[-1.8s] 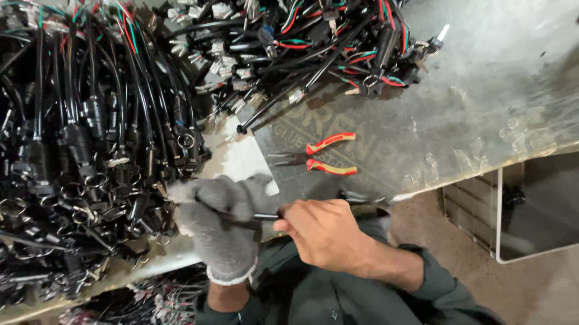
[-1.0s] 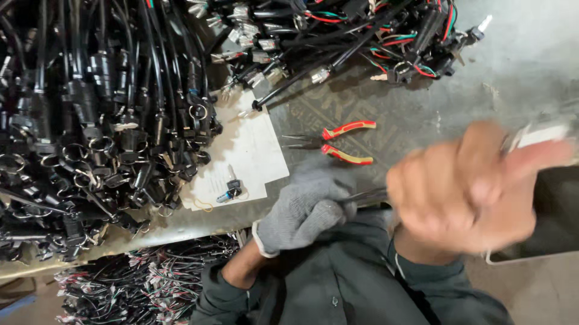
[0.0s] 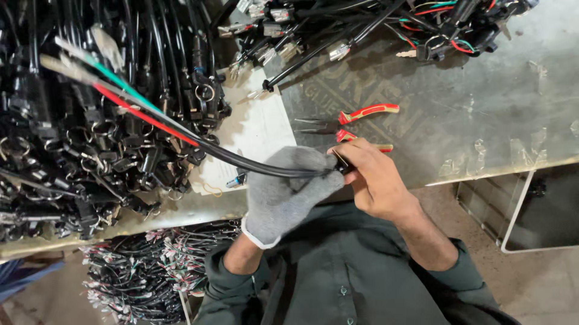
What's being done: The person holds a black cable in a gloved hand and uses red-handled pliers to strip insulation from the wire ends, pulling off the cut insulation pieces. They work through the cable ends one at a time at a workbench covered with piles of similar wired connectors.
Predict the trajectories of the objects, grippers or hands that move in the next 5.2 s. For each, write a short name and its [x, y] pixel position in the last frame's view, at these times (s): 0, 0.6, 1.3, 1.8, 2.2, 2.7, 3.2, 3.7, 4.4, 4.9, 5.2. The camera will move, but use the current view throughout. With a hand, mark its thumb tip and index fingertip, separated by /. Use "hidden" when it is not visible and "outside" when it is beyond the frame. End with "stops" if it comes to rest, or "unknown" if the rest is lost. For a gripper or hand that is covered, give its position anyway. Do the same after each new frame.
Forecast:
red and yellow pliers: [347, 125] [347, 125] [347, 125] [347, 125] [347, 125] [378, 123] [355, 162] [354, 168] [352, 174] [357, 172] [350, 166]
black ignition switch cable: [237, 162] [233, 142] [257, 125] [231, 187] [281, 76] [345, 96] [374, 115] [370, 101] [379, 105] [396, 131] [375, 108]
left hand: [335, 184]/[318, 163] [328, 166]/[309, 135] [336, 181]/[336, 143] [330, 201]/[333, 186] [320, 151]/[324, 126] [318, 173]/[329, 155] [314, 205]/[308, 171] [331, 190]/[312, 147] [316, 182]/[312, 147] [332, 211]/[334, 158] [321, 186]/[303, 139]
right hand: [353, 168]/[339, 146] [343, 164]/[338, 140] [338, 176]/[333, 173] [334, 202]/[311, 192] [334, 163]/[341, 130] [384, 145]/[373, 120] [326, 154]/[351, 144] [341, 168]/[344, 147] [334, 186]/[351, 167] [320, 166]/[345, 158] [333, 165]/[351, 152]

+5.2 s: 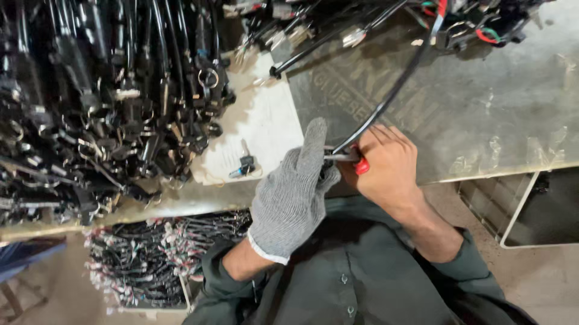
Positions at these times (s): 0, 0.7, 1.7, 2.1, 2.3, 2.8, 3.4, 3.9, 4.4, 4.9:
red and yellow pliers: [357, 159] [385, 90] stops
black ignition switch cable: hidden outside [539, 173] [406, 166] [259, 238] [286, 165] [400, 220] [277, 100] [222, 97] [211, 140]
black ignition switch cable: hidden hidden outside outside outside outside outside outside [377, 111] [421, 136]
left hand: [327, 179]/[310, 130] [309, 148]/[296, 110] [407, 195]/[434, 138] [329, 179]/[342, 158] [326, 155]/[325, 135] [284, 171]/[297, 146] [395, 216]/[386, 181] [260, 158]/[299, 177] [210, 132]/[247, 125] [289, 150]/[285, 131]
right hand: [339, 157]/[359, 145] outside [464, 194]/[424, 188] [402, 213]/[382, 224] [297, 254]/[301, 243] [310, 173]/[310, 158] outside [351, 133]/[373, 91] [302, 197]/[316, 158] [315, 154]/[318, 123]

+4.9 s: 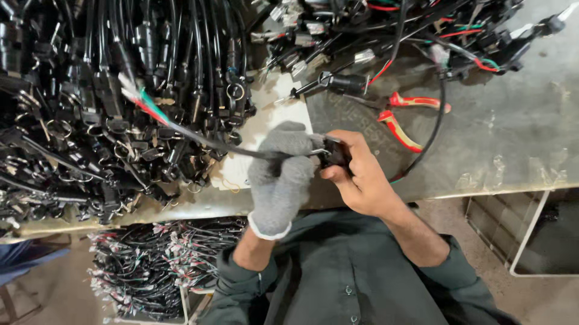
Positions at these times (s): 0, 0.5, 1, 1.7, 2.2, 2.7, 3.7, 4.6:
red and yellow pliers: [393, 108] [393, 108] [393, 108] [393, 108] [393, 108] [390, 114] [363, 154] [367, 176]
black ignition switch cable: [231, 148] [232, 171] [247, 144] [256, 169] [253, 122] [300, 101] [387, 130] [382, 115]
left hand: [304, 159]/[300, 142] [322, 187]/[308, 159] [321, 179]/[306, 142] [330, 216]/[330, 197] [329, 193]/[336, 165] [304, 162]/[307, 145] [327, 200]/[331, 140] [345, 196]/[331, 148]
right hand: [326, 166]/[330, 138] [335, 174]/[329, 153] [332, 175]/[328, 151] [334, 203]/[312, 186] [336, 181]/[334, 159] [374, 128]/[404, 103] [336, 150]/[362, 141] [357, 179]/[360, 159]

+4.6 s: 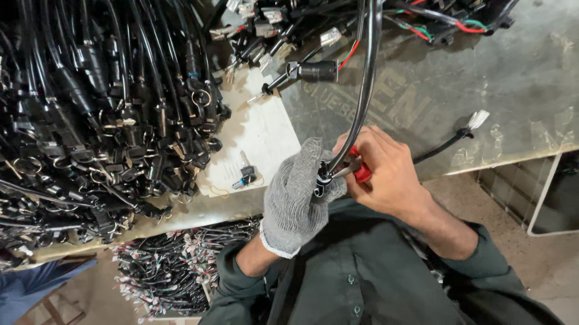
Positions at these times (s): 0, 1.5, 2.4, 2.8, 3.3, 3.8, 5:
red and yellow pliers: [356, 165] [362, 166] [399, 93] [416, 71] stops
black ignition switch cable: [364, 99] [396, 118] [252, 145] [245, 106] [292, 96] stops
black ignition switch cable: [427, 155] [427, 155] [427, 155] [348, 164] [385, 141] [293, 209] [266, 151]
left hand: [337, 188]/[313, 142] [349, 202]/[342, 146] [278, 183]/[259, 127] [272, 125]/[207, 82] [340, 198]/[345, 177] [274, 157]/[296, 133] [307, 162]/[309, 144]
right hand: [348, 167]/[348, 147] [329, 161]/[347, 147] [350, 136]/[392, 94] [358, 173]/[368, 163] [399, 146]/[369, 148] [310, 219]/[312, 202] [323, 169]/[325, 124]

